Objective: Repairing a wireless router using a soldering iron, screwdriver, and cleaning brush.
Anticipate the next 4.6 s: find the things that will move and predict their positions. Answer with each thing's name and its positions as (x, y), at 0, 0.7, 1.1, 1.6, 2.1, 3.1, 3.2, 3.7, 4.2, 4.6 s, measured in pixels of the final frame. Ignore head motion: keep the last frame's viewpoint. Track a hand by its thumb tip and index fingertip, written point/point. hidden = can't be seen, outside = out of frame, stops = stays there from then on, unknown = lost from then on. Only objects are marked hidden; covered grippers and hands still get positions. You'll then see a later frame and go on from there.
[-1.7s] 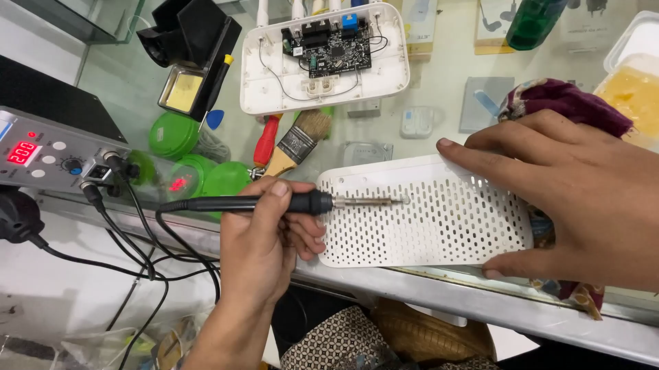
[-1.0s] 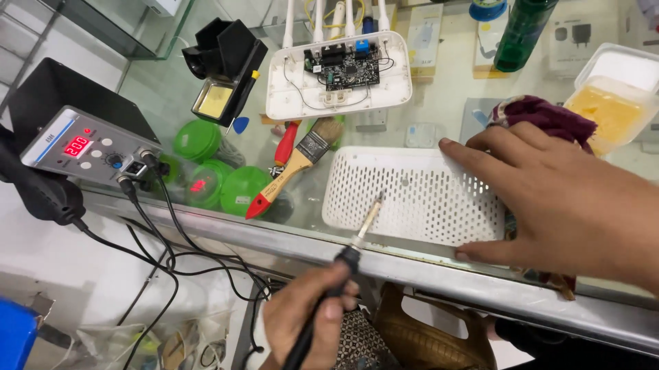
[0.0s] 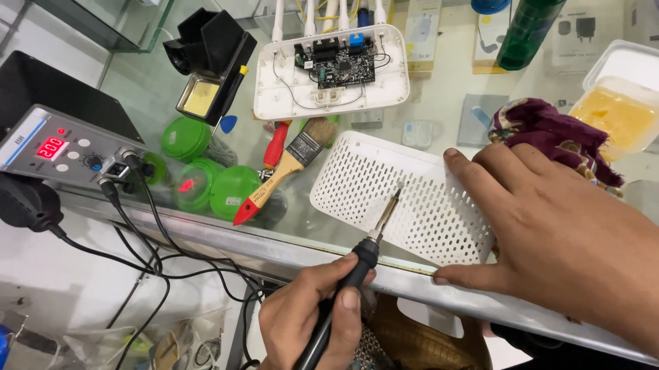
black-handled soldering iron: (351, 277) (301, 239) (288, 179) (313, 106) (326, 101) (287, 258) (300, 257) stops
left hand: (351, 291)/(354, 259) (304, 228)/(323, 218) (295, 159)/(320, 172) (318, 92)/(333, 123) (335, 88)/(348, 118) (303, 254)/(305, 228) (313, 252)/(319, 228) (316, 250)/(327, 225) (308, 251)/(317, 226) (314, 249)/(325, 224)

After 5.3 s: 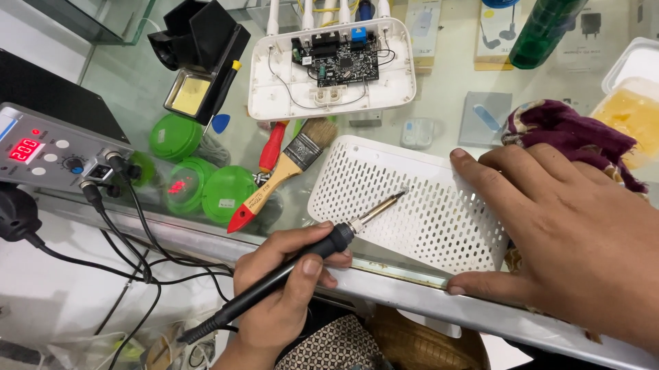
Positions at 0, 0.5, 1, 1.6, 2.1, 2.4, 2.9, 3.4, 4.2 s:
black-handled soldering iron: (303, 262) (291, 253) (285, 299) (335, 291) (340, 290) (344, 294) (355, 298) (362, 305) (349, 303)
white perforated router cover: (409, 203) (408, 201) (423, 183) (440, 171) stops
left hand: (315, 256)/(326, 228) (306, 249)/(318, 224) (299, 301)/(299, 262) (359, 282)/(352, 257) (362, 284)/(361, 256) (364, 289)/(362, 261) (373, 293)/(372, 269) (379, 304)/(376, 271) (366, 300)/(364, 268)
right hand: (450, 288)/(461, 156) (450, 285)/(461, 154) (451, 223)/(488, 149) (482, 193)/(490, 139) (475, 193)/(488, 144) (476, 194)/(490, 144) (477, 193)/(489, 147) (476, 195)/(488, 149) (482, 193)/(494, 148)

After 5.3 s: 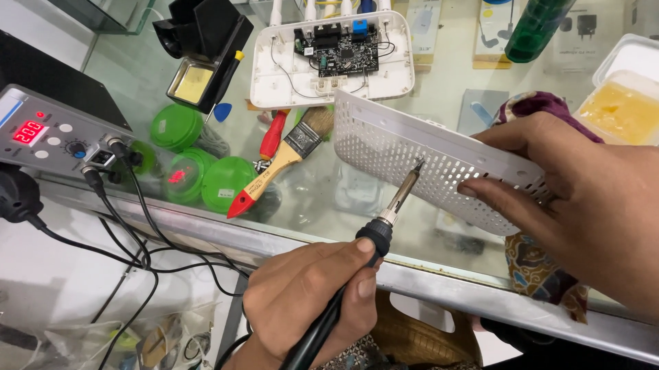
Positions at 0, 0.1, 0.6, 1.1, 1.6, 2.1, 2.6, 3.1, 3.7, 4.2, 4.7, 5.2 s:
black-handled soldering iron: (349, 277) (346, 275) (358, 282) (354, 278) (356, 280) (364, 284) (368, 286) (368, 285) (372, 286) (370, 285) (351, 286) (282, 253)
white perforated router cover: (439, 165) (439, 166) (438, 166) (439, 167) (441, 167) (439, 167) (438, 165) (438, 166) (441, 166) (442, 166) (446, 168) (444, 119)
left hand: (365, 273)/(363, 247) (362, 268)/(360, 245) (378, 276)/(376, 249) (372, 271)/(370, 242) (371, 276)/(372, 250) (380, 285)/(377, 254) (386, 288)/(382, 255) (384, 285)/(381, 256) (389, 287)/(385, 253) (385, 286)/(382, 253) (365, 276)/(369, 251) (272, 244)/(287, 227)
right hand: (474, 182)/(489, 145) (477, 183)/(489, 144) (476, 184)/(488, 143) (477, 184)/(488, 146) (479, 188)/(489, 143) (477, 187)/(486, 146) (477, 185)/(486, 146) (478, 185)/(487, 144) (481, 185)/(490, 146) (485, 187)/(490, 144) (481, 189)/(500, 147) (534, 128)/(539, 181)

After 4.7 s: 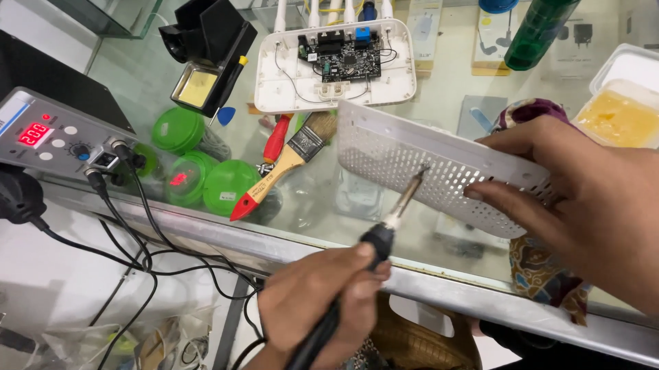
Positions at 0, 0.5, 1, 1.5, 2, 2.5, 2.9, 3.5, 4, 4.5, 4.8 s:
black-handled soldering iron: (352, 284) (284, 252) (309, 230) (349, 261) (374, 255) (370, 254) stops
white perforated router cover: (444, 171) (442, 122) (437, 167) (421, 181) (419, 185) stops
left hand: (365, 275)/(369, 250) (275, 243)/(289, 226) (334, 243)/(334, 231) (351, 270)/(353, 247) (377, 266)/(377, 244) (373, 266)/(374, 243) (374, 267)/(377, 246) (370, 268)/(371, 245) stops
right hand: (479, 190)/(496, 150) (529, 132)/(535, 183) (495, 151)/(490, 151) (440, 244)/(468, 130) (439, 269)/(445, 139) stops

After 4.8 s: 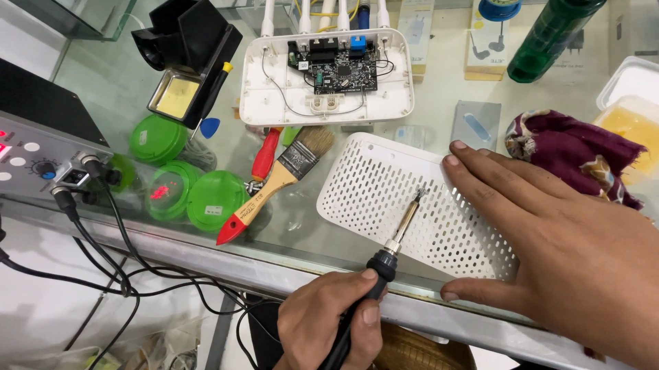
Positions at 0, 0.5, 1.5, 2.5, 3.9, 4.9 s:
black-handled soldering iron: (367, 289) (369, 291) (363, 293) (344, 333) (353, 301) (363, 298)
left hand: (371, 304)/(370, 277) (372, 309)/(371, 278) (364, 312)/(365, 280) (328, 349)/(350, 312) (361, 311)/(358, 279) (373, 309)/(368, 276)
right hand: (442, 294)/(451, 158) (441, 294)/(450, 157) (442, 296)/(449, 157) (451, 265)/(454, 156) (444, 277)/(438, 158) (442, 280)/(440, 159)

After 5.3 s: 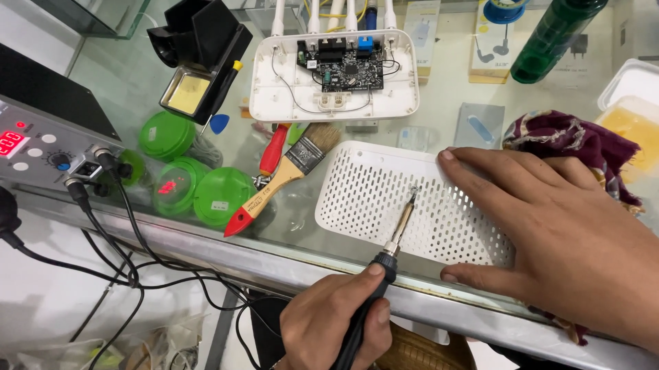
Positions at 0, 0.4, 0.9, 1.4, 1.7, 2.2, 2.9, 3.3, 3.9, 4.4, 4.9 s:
black-handled soldering iron: (370, 291) (370, 291) (366, 289) (367, 289) (366, 286) (367, 286) (365, 287) (363, 287) (361, 287) (270, 311) (157, 355)
white perforated router cover: (416, 205) (417, 204) (416, 203) (417, 204) (417, 205) (418, 205) (417, 204) (418, 205) (417, 206) (422, 197) (415, 158)
left hand: (383, 303)/(376, 269) (382, 302)/(374, 268) (378, 301)/(371, 270) (379, 301)/(372, 268) (380, 297)/(370, 269) (381, 297)/(372, 264) (380, 297)/(371, 266) (375, 298)/(369, 267) (371, 298)/(365, 265) (268, 309)/(271, 273) outside/(134, 335)
right hand: (445, 278)/(444, 158) (445, 278)/(445, 158) (448, 277)/(445, 159) (447, 277)/(445, 158) (447, 279)/(445, 158) (447, 278)/(445, 159) (449, 277)/(445, 158) (448, 278)/(446, 158) (448, 279)/(446, 160) (450, 275)/(465, 138) (455, 247)/(481, 96)

